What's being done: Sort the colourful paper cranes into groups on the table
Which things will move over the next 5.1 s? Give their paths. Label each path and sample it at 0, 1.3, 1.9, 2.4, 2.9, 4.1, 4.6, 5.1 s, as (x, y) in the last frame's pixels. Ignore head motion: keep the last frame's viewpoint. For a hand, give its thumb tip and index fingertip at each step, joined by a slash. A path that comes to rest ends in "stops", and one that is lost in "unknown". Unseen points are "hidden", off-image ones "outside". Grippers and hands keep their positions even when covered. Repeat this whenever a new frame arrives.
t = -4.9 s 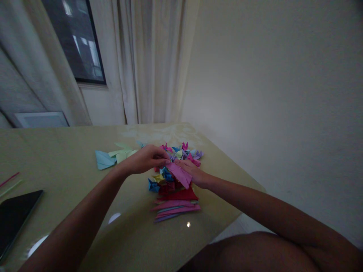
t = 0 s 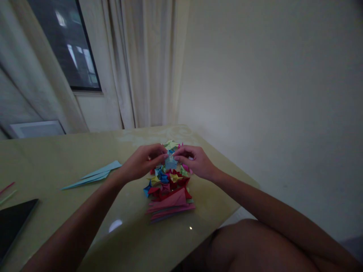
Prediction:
light blue paper plane: (106, 168) hidden (125, 153) (157, 160) (167, 164) (173, 198) hidden hidden
light blue paper plane: (92, 179) (92, 179) (111, 173) (135, 179) (128, 186) (128, 182) (176, 197) (183, 214)
stack of coloured paper planes: (172, 207) (172, 207) (172, 207) (172, 207) (172, 207) (172, 207) (180, 209) (184, 212)
right hand: (174, 158)/(173, 158) (181, 160)/(178, 160) (173, 163)/(171, 160) (159, 160)/(161, 162) (167, 163)/(170, 162) (173, 188)/(176, 186) (178, 200)/(175, 196) (180, 202)/(182, 204)

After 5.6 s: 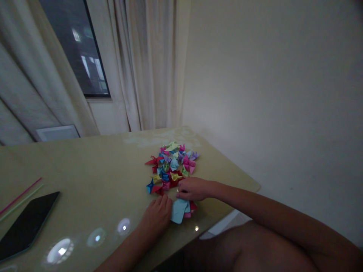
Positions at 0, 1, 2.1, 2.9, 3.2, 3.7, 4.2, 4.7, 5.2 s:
stack of coloured paper planes: (181, 209) (160, 199) (157, 193) (159, 194) (159, 193) (159, 191) (163, 176) (140, 184) (148, 181)
left hand: (164, 210)/(169, 206) (172, 195)/(167, 186) (172, 195)/(166, 197) (174, 199)/(172, 194) (173, 196)/(171, 192) (171, 194)/(171, 191) (166, 190)/(167, 188) (151, 178)/(139, 179) (148, 182)/(145, 178)
right hand: (177, 197)/(186, 199) (152, 217)/(140, 187) (160, 179)/(159, 171) (160, 179)/(160, 183) (159, 178)/(163, 181) (163, 176)/(164, 178) (172, 158)/(175, 160) (179, 147)/(182, 150) (149, 177)/(154, 180)

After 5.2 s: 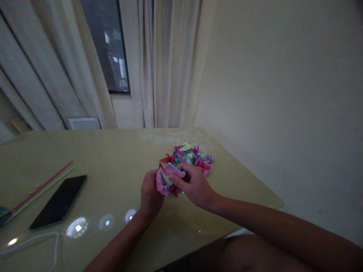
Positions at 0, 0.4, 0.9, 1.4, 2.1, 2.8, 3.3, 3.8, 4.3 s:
stack of coloured paper planes: (168, 178) (167, 183) (172, 192) (171, 193) (163, 185) (176, 195) (178, 197) (188, 152) (185, 170)
left hand: (165, 179)/(163, 174) (170, 180)/(168, 177) (180, 189)/(177, 190) (180, 188)/(178, 190) (171, 180)/(169, 178) (184, 198)/(185, 193) (186, 199)/(182, 203) (187, 148)/(181, 157) (189, 133)/(185, 139)
right hand: (170, 175)/(173, 178) (168, 180)/(168, 186) (173, 175)/(176, 180) (180, 171)/(181, 174) (173, 179)/(173, 177) (166, 205)/(158, 192) (169, 202)/(172, 197) (210, 157)/(209, 163) (207, 168)/(206, 168)

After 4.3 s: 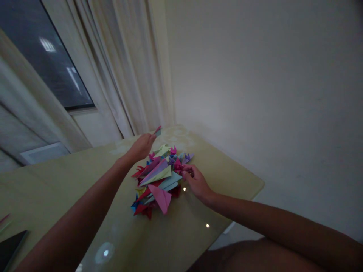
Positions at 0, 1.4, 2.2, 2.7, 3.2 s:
pile of colourful paper cranes: (163, 175) (149, 180) (149, 193) (141, 191) (142, 190)
left hand: (156, 138)/(155, 144) (127, 168)/(125, 174) unknown
right hand: (183, 171)/(183, 170) (148, 151)/(148, 147) (117, 169)/(123, 166) (150, 161)/(156, 159) unknown

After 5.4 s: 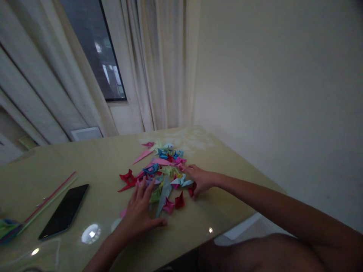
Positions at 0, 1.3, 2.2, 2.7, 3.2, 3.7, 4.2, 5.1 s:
pile of colourful paper cranes: (164, 176) (162, 177) (156, 169) (157, 174) (152, 169) (153, 171) (150, 170) (127, 169)
left hand: (161, 215)/(153, 179) (158, 153)/(154, 140) (169, 178)/(159, 158) (135, 176)/(134, 169) (160, 196)/(164, 184) (152, 188)/(155, 184) (185, 208)/(193, 194) (146, 180)/(150, 180)
right hand: (193, 200)/(180, 165) (147, 144)/(148, 146) (152, 158)/(152, 159) (156, 145)/(160, 138) (140, 145)/(144, 139) (152, 154)/(153, 158) (173, 170)/(175, 157) (158, 160)/(152, 163)

